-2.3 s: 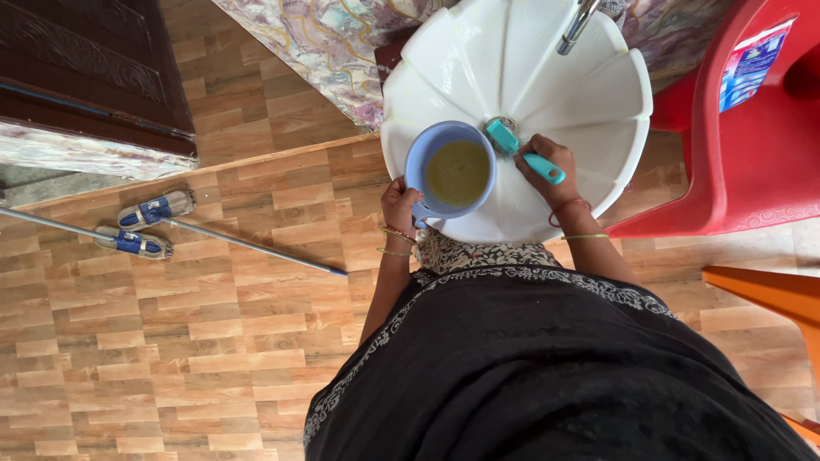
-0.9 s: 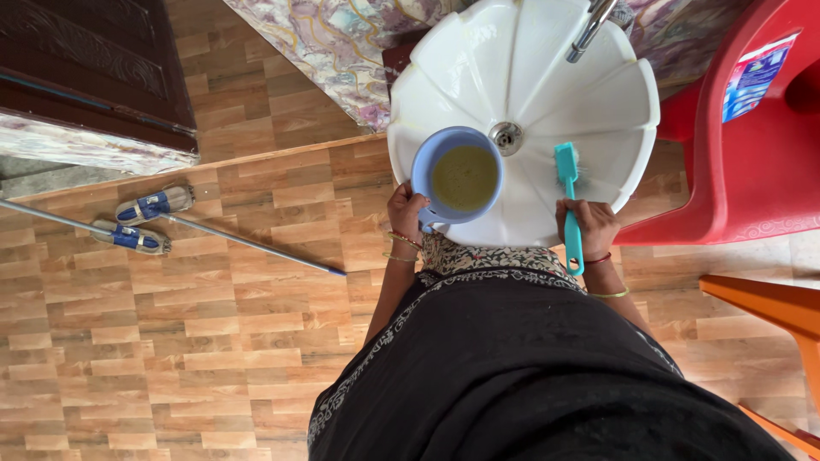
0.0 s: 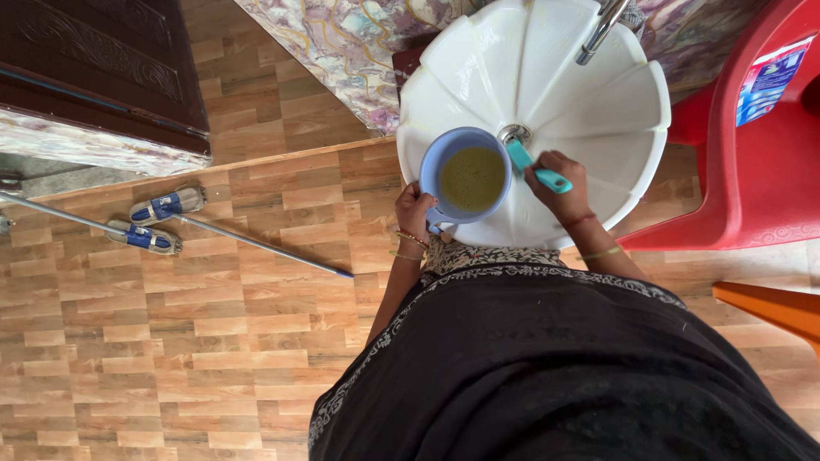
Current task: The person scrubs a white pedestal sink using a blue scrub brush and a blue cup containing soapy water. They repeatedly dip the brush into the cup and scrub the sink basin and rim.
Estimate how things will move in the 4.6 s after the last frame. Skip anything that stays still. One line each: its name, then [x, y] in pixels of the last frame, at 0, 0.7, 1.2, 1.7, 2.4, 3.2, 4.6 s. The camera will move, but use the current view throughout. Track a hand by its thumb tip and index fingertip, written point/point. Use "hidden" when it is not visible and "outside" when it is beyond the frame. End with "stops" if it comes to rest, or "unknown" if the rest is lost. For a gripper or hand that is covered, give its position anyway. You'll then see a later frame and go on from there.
blue plastic cup: [465, 175] [465, 175] [470, 171] [481, 161] [491, 167] stops
turquoise scrub brush: [537, 170] [559, 154] [561, 145] [559, 145] [602, 114] [556, 127] [528, 23]
left hand: [431, 196]/[429, 195] [430, 197]/[430, 194] [437, 192]/[436, 186] [447, 184]/[442, 183] [455, 185]/[448, 183] [458, 183]/[459, 157] [457, 183]/[457, 157]
right hand: [525, 167]/[537, 169] [548, 161]/[557, 151] [546, 155]/[551, 147] [540, 156]/[546, 148] [597, 110]/[598, 107] [551, 122]/[552, 116] [507, 28]/[514, 26]

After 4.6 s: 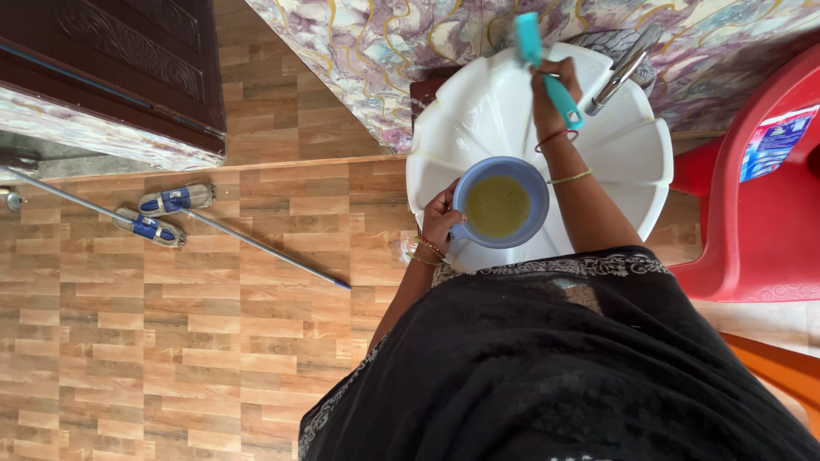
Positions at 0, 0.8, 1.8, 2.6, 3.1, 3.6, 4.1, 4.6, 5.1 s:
blue plastic cup: [500, 202] [480, 212] [403, 193] stops
turquoise scrub brush: [546, 74] [524, 96] [514, 213] [520, 216] [504, 230] [524, 209] [521, 223] [486, 235] [506, 229]
left hand: [461, 216]/[464, 191] [438, 231]/[432, 230] [372, 227]/[364, 228] [373, 231]/[370, 226] [373, 227]/[371, 218] [373, 228]/[368, 226] [374, 227]/[368, 227] [376, 226]/[374, 217] [376, 227]/[375, 210]
right hand: [525, 76]/[532, 76] [509, 98]/[517, 98] [504, 206]/[510, 208] [514, 214]/[516, 211] [500, 233]/[501, 229] [517, 215]/[525, 213] [516, 228]/[524, 222] [500, 241]/[498, 237] [501, 241]/[508, 236]

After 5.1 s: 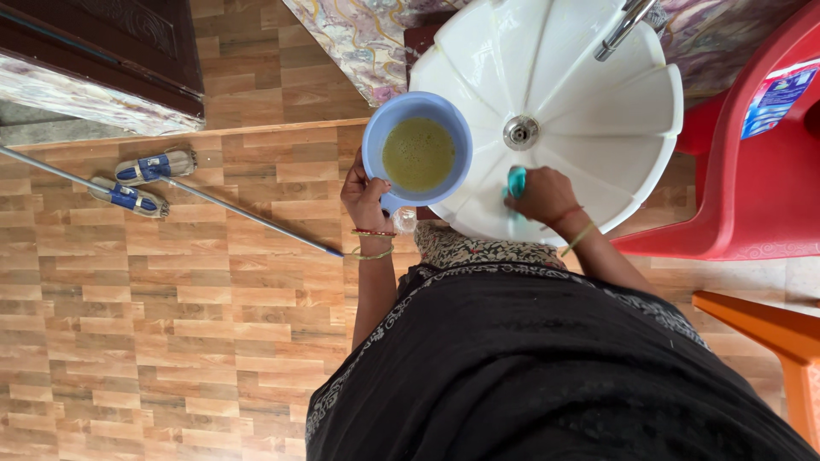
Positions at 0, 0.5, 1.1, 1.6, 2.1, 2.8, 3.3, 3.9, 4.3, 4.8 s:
blue plastic cup: [416, 149] [418, 149] [460, 148] [472, 145] [483, 151] [492, 155] [492, 148] stops
turquoise scrub brush: [515, 183] [497, 199] [540, 212] [547, 211] [551, 227] [565, 197] [579, 190] [589, 174] [648, 160] [649, 115]
left hand: [382, 182]/[381, 165] [383, 180]/[380, 157] [423, 179]/[416, 176] [437, 173]/[434, 162] [446, 171]/[443, 161] [453, 176]/[451, 161] stops
right hand: [510, 196]/[518, 190] [495, 207]/[511, 202] [521, 225]/[529, 216] [531, 214]/[534, 212] [540, 234]/[541, 226] [544, 196]/[548, 190] [565, 199]/[568, 190] [575, 185]/[573, 172] [634, 171]/[630, 158] [631, 118]/[630, 111]

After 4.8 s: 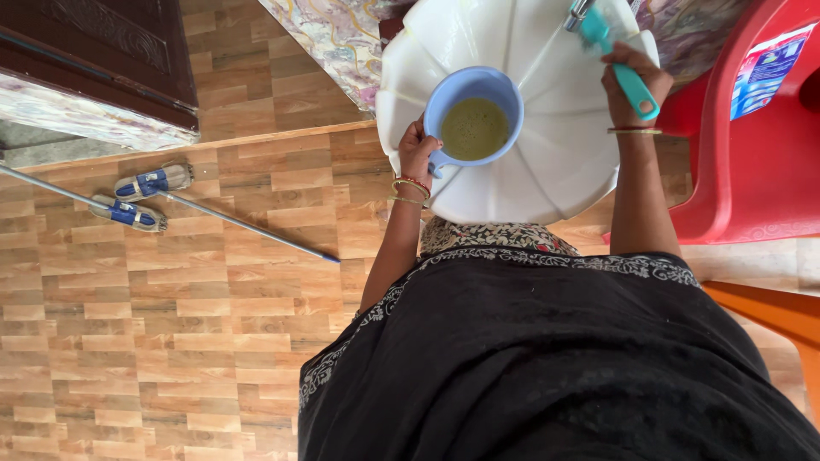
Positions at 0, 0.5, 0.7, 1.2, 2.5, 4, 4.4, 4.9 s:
blue plastic cup: [473, 117] [474, 116] [477, 116] [477, 119] [440, 132] [423, 109] [457, 106] [467, 115]
turquoise scrub brush: [618, 67] [602, 58] [552, 125] [545, 135] outside [507, 157] [523, 167] [558, 168]
left hand: [437, 142]/[433, 130] [440, 141]/[431, 134] [442, 140]/[431, 137] [441, 141]/[434, 136] [407, 161]/[397, 157] [390, 146]/[380, 143] [423, 136]/[417, 128] [434, 140]/[430, 125]
right hand: [600, 72]/[599, 64] [595, 70]/[589, 60] [544, 128]/[540, 126] [541, 122]/[527, 117] [501, 3]/[496, 1] [485, 161]/[482, 158] [515, 169]/[510, 164] [544, 173]/[542, 168]

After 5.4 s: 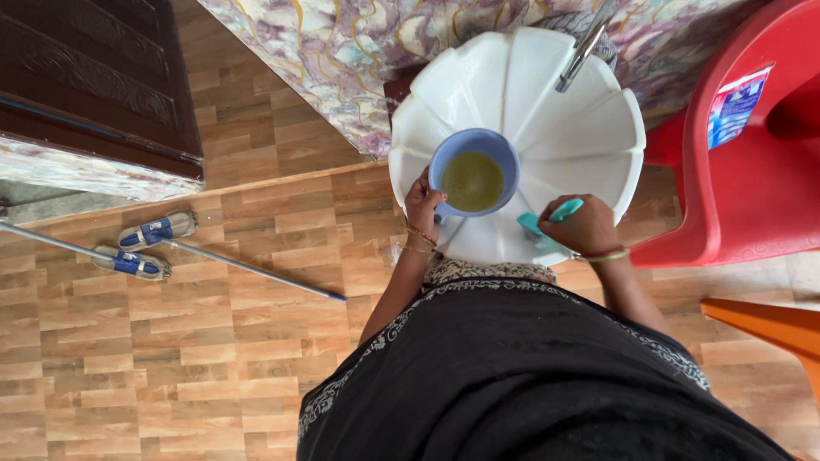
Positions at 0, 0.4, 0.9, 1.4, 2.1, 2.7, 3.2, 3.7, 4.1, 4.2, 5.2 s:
blue plastic cup: [473, 173] [474, 174] [473, 171] [462, 165] [466, 163] [466, 163] [466, 160] [470, 163] [470, 164] [472, 165] [439, 184]
turquoise scrub brush: [550, 216] [537, 202] [536, 202] [535, 193] [610, 150] [601, 119] [577, 119] [574, 119] [533, 104] [528, 89] [471, 71]
left hand: [442, 193]/[436, 188] [442, 195]/[438, 183] [439, 194]/[434, 188] [431, 186]/[427, 175] [436, 189]/[430, 181] [436, 190]/[430, 176] [436, 187]/[431, 175] [440, 188]/[431, 187] [439, 191]/[435, 175] [441, 194]/[435, 172] [412, 214]/[404, 213]
right hand: [539, 220]/[544, 218] [518, 203]/[522, 200] [523, 203]/[519, 199] [526, 204]/[524, 198] [597, 162]/[592, 160] [601, 124]/[592, 117] [570, 126]/[563, 119] [571, 127]/[564, 126] [531, 110]/[523, 113] [531, 95]/[523, 93] [461, 80]/[460, 80]

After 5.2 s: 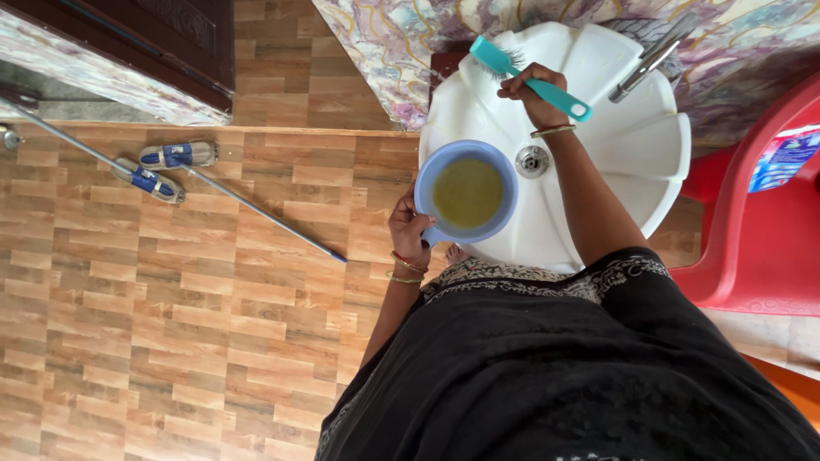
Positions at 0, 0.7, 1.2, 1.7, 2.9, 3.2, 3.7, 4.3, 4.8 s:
blue plastic cup: [465, 192] [435, 195] [427, 190] [425, 172] [507, 179] [513, 176] [522, 176] [518, 175] [515, 177]
turquoise scrub brush: [528, 79] [549, 72] [538, 123] [539, 185] [587, 260] [571, 233] [559, 241] [570, 245] [562, 242]
left hand: [430, 216]/[422, 213] [403, 227]/[392, 221] [394, 223]/[383, 218] [390, 208]/[380, 204] [469, 196]/[462, 191] [480, 193]/[475, 169] [484, 190]/[479, 174] [481, 186]/[470, 186] [478, 189]/[468, 189]
right hand: [515, 86]/[514, 86] [534, 70]/[535, 73] [527, 125]/[522, 126] [523, 189]/[521, 188] [558, 251]/[567, 258] [558, 226]/[563, 211] [547, 235]/[547, 228] [558, 247]/[556, 242] [550, 248]/[551, 244]

